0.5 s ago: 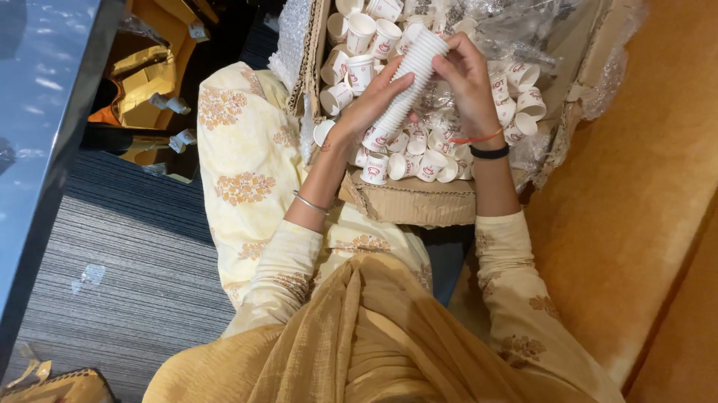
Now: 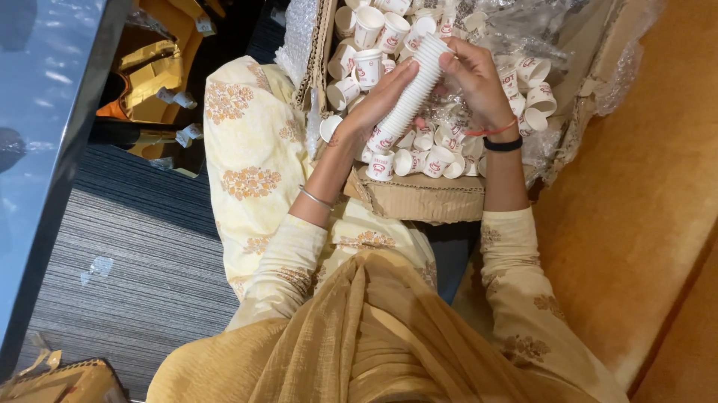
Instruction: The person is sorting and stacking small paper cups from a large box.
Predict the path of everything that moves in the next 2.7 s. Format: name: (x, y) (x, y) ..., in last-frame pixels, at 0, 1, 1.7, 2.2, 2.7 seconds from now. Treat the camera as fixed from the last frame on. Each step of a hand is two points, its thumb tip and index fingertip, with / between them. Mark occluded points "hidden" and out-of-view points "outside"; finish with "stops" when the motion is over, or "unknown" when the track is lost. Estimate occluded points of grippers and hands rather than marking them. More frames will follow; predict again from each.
stack of white paper cups: (407, 93) (398, 80) (497, 42) (505, 48) (516, 41)
clear plastic sleeve: (445, 110) (445, 110) (445, 110) (452, 95) (460, 80)
left hand: (415, 62)/(435, 60) (392, 45)/(401, 31) (401, 53)/(408, 32) (456, 150)/(477, 109) (433, 86)/(436, 82)
right hand: (443, 54)/(438, 70) (386, 135)/(426, 22) (475, 69)/outside (497, 71)/(586, 6) (516, 58)/(596, 9)

